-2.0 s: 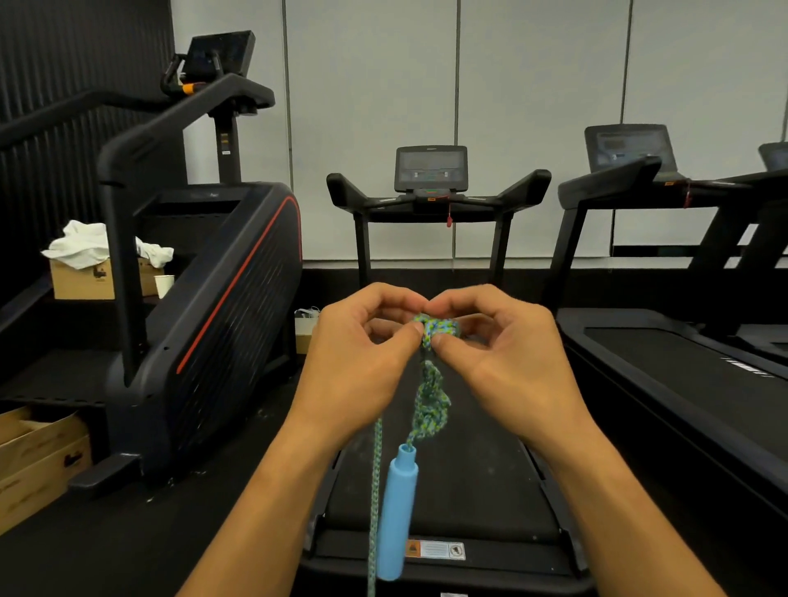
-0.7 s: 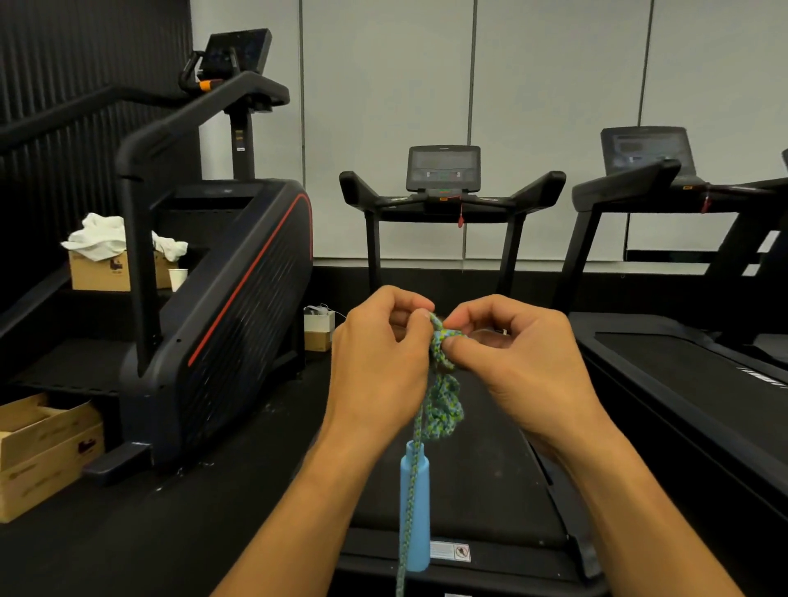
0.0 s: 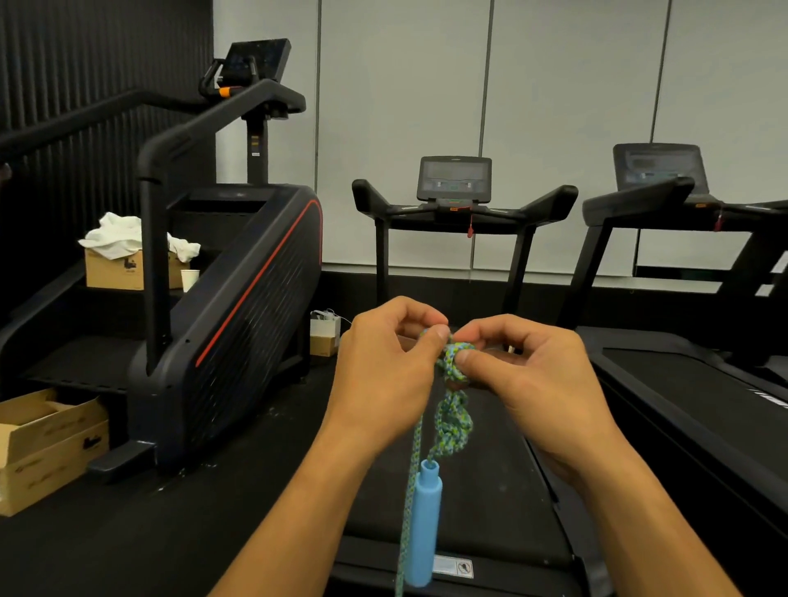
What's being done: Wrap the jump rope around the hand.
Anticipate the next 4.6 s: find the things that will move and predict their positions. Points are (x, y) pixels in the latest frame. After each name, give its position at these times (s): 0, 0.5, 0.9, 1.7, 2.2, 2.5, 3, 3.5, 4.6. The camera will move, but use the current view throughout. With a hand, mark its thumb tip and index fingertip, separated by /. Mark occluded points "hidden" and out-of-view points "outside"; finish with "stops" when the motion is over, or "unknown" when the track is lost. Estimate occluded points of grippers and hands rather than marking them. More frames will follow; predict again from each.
green jump rope with blue handle: (443, 437) (450, 437) (446, 433) (435, 409) (467, 413) (475, 418) (518, 447) (480, 504) (537, 542)
left hand: (443, 328)/(450, 324) (437, 325)/(456, 312) (432, 323)/(443, 326) (422, 310)/(434, 291) (424, 301)/(412, 309) (429, 298)/(422, 304) (492, 351)/(494, 272) (472, 331)/(488, 281) (470, 334)/(480, 347)
right hand: (457, 356)/(451, 340) (460, 354)/(457, 337) (466, 355)/(466, 343) (467, 336)/(469, 323) (467, 335)/(473, 323) (481, 326)/(484, 321) (507, 320)/(502, 309) (497, 325)/(492, 310) (483, 343)/(475, 337)

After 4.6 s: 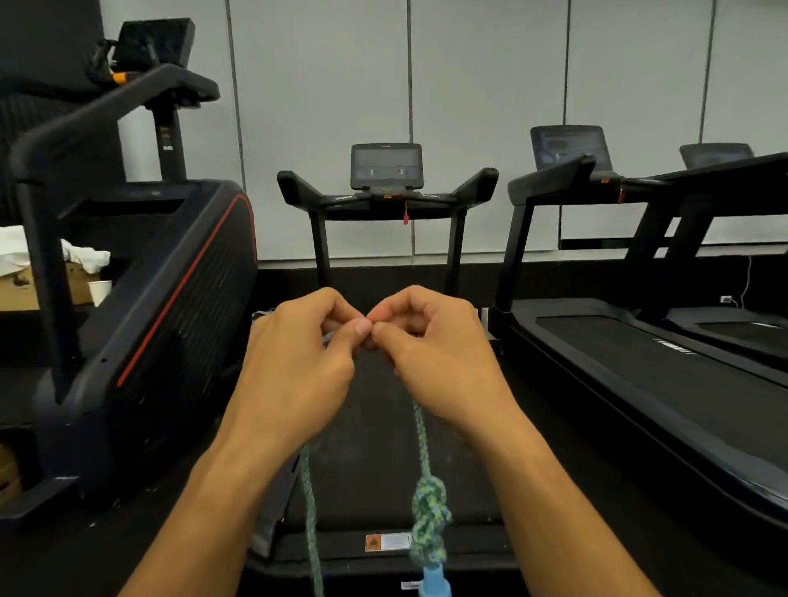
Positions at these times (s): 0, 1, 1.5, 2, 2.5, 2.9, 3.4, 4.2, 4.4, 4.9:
green jump rope with blue handle: (428, 505) (372, 472) (398, 420) (351, 392) (349, 396) (337, 404) (349, 400) (364, 409) stops
left hand: (363, 318)/(371, 331) (360, 315)/(345, 284) (427, 443)/(400, 382) (362, 324)/(331, 298) (337, 325)/(345, 304) (335, 319)/(341, 301) (344, 310)/(349, 298) (348, 302)/(360, 306) (344, 301)/(351, 305) (324, 297)/(353, 304)
right hand: (375, 327)/(365, 322) (370, 308)/(367, 309) (417, 285)/(407, 272) (377, 320)/(365, 309) (349, 319)/(346, 314) (349, 315)/(341, 318) (360, 315)/(353, 316) (369, 315)/(364, 318) (366, 315)/(359, 321) (373, 311)/(366, 312)

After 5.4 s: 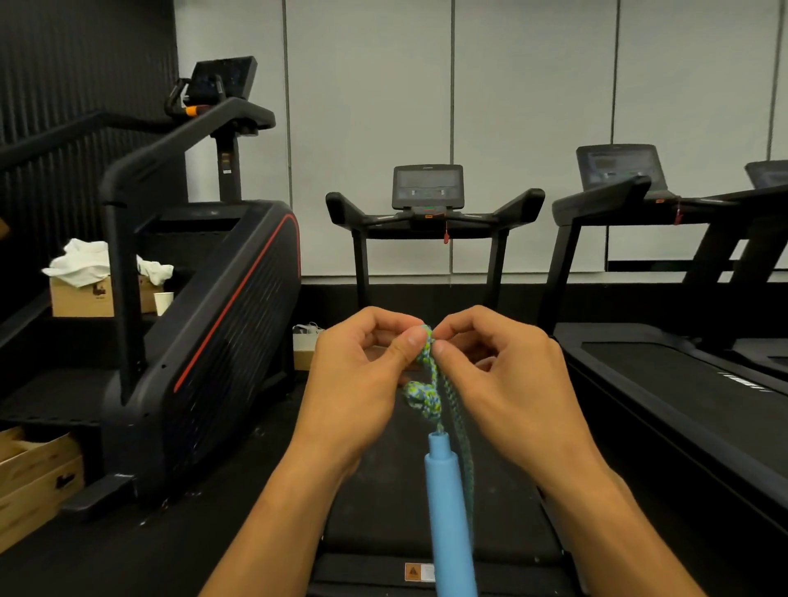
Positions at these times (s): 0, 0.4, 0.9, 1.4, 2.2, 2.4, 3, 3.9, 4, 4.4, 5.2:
green jump rope with blue handle: (438, 439) (421, 433) (447, 429) (438, 436) (441, 431) (434, 433) (439, 442) (429, 433) (429, 432) (439, 440) (432, 457)
left hand: (420, 332)/(427, 329) (410, 324)/(427, 322) (436, 338)/(444, 319) (430, 343)/(439, 319) (420, 334)/(433, 318) (419, 334)/(427, 317) (425, 337)/(432, 321) (412, 331)/(417, 320) (413, 331)/(418, 320) (425, 325)/(431, 322) (407, 343)/(435, 336)
right hand: (432, 342)/(428, 341) (423, 352)/(426, 342) (436, 339)/(432, 333) (434, 339)/(425, 325) (450, 341)/(438, 337) (440, 339)/(432, 328) (440, 344)/(436, 343) (433, 346)/(420, 332) (433, 343)/(423, 331) (440, 337)/(434, 331) (448, 334)/(439, 318)

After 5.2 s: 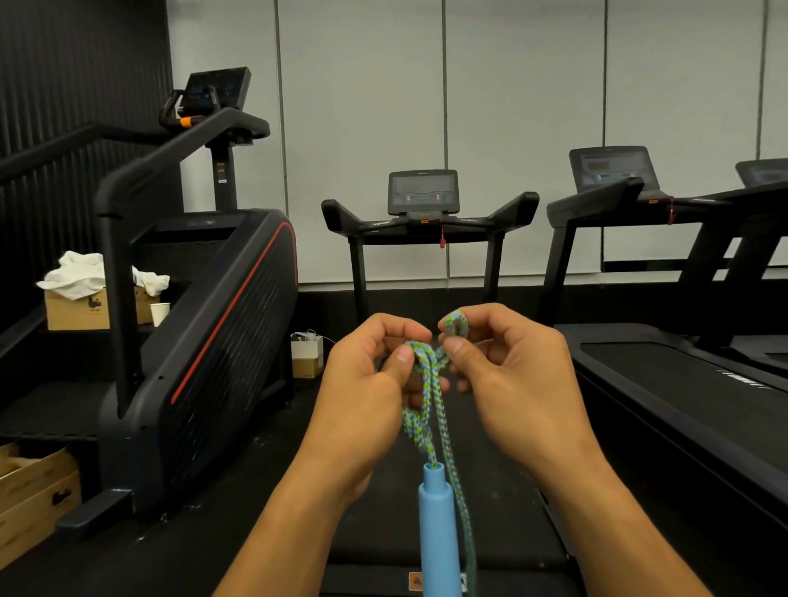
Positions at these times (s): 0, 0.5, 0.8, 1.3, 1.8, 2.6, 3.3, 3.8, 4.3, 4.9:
green jump rope with blue handle: (432, 465) (446, 453) (437, 457) (432, 446) (419, 446) (395, 435) (392, 451) (429, 449) (437, 437) (432, 413)
left hand: (405, 351)/(433, 342) (416, 347)/(445, 350) (436, 362)/(437, 337) (452, 364)/(429, 339) (430, 361)/(416, 347) (420, 344)/(426, 339) (414, 365)/(431, 352) (436, 387)/(452, 379) (429, 355)/(422, 328) (422, 368)/(421, 342)
right hand: (445, 341)/(436, 325) (469, 321)/(465, 306) (489, 319)/(483, 299) (444, 325)/(438, 308) (459, 351)/(474, 281) (447, 333)/(424, 343) (458, 331)/(446, 348) (467, 326)/(474, 368) (422, 345)/(423, 366) (476, 328)/(470, 343)

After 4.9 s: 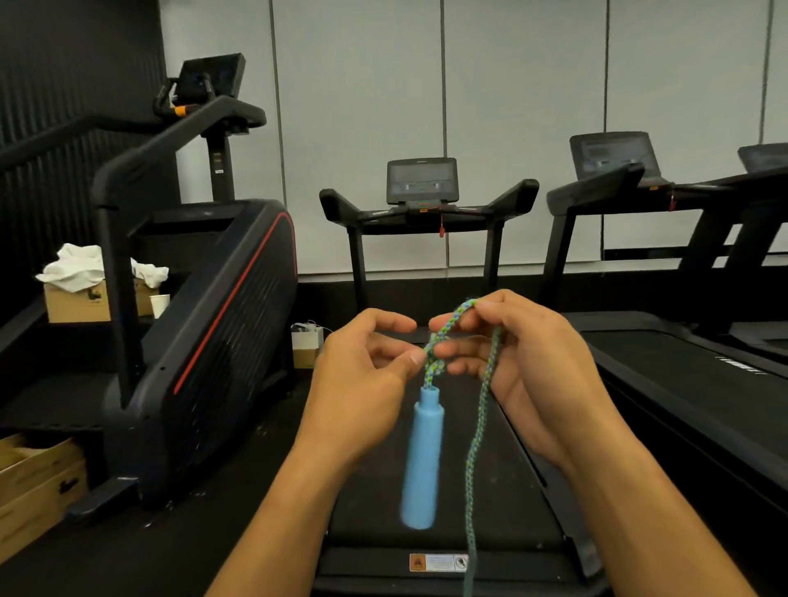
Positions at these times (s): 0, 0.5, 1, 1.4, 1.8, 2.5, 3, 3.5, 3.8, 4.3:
green jump rope with blue handle: (430, 396) (422, 391) (416, 404) (414, 387) (420, 389) (411, 389) (419, 388) (433, 386) (426, 386) (425, 377)
left hand: (420, 353)/(419, 327) (438, 356)/(421, 340) (440, 351)/(418, 324) (419, 340)/(424, 329) (432, 340)/(435, 333) (421, 340)/(426, 332) (419, 341)/(427, 330) (429, 353)/(435, 321) (434, 352)/(437, 321) (389, 336)/(411, 315)
right hand: (473, 312)/(467, 327) (449, 312)/(459, 324) (426, 339)/(420, 310) (428, 350)/(430, 321) (434, 354)/(433, 323) (447, 352)/(425, 335) (444, 353)/(431, 334) (450, 343)/(438, 329) (442, 335)/(438, 326) (451, 345)/(453, 332)

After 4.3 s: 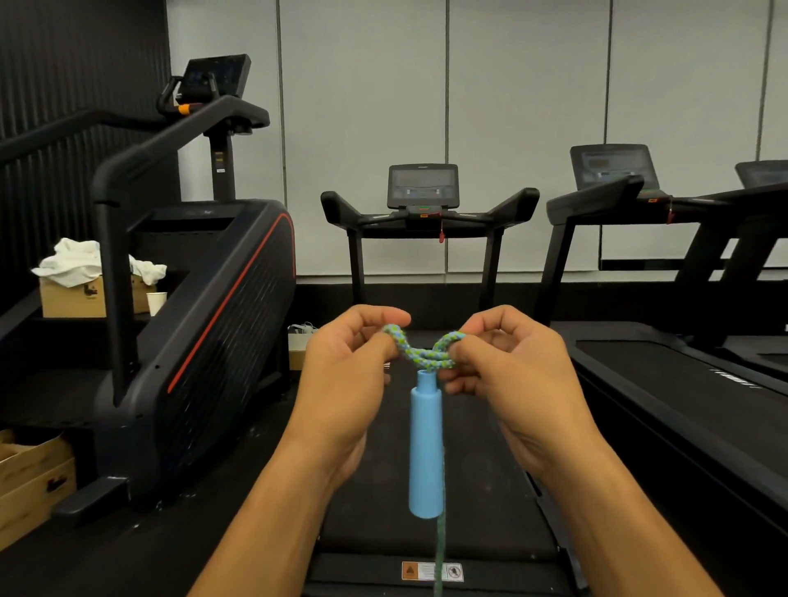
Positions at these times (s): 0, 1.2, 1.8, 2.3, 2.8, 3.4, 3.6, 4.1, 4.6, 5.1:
green jump rope with blue handle: (426, 384) (406, 367) (415, 358) (447, 370) (422, 375) (424, 385) (417, 408) (409, 350) (405, 371) (402, 354)
left hand: (391, 341)/(413, 320) (410, 341)/(424, 342) (436, 349)/(444, 349) (454, 377)/(478, 397) (437, 361)/(490, 393) (476, 415)/(502, 400) (456, 386)/(493, 396) (376, 329)/(385, 368) (390, 323)/(405, 346) (269, 303)/(277, 332)
right hand: (452, 352)/(455, 339) (472, 327)/(466, 325) (438, 356)/(431, 375) (461, 333)/(453, 347) (443, 335)/(430, 335) (429, 349)/(420, 353) (426, 357)/(416, 361) (444, 364)/(431, 358) (423, 353)/(413, 372) (460, 355)/(456, 379)

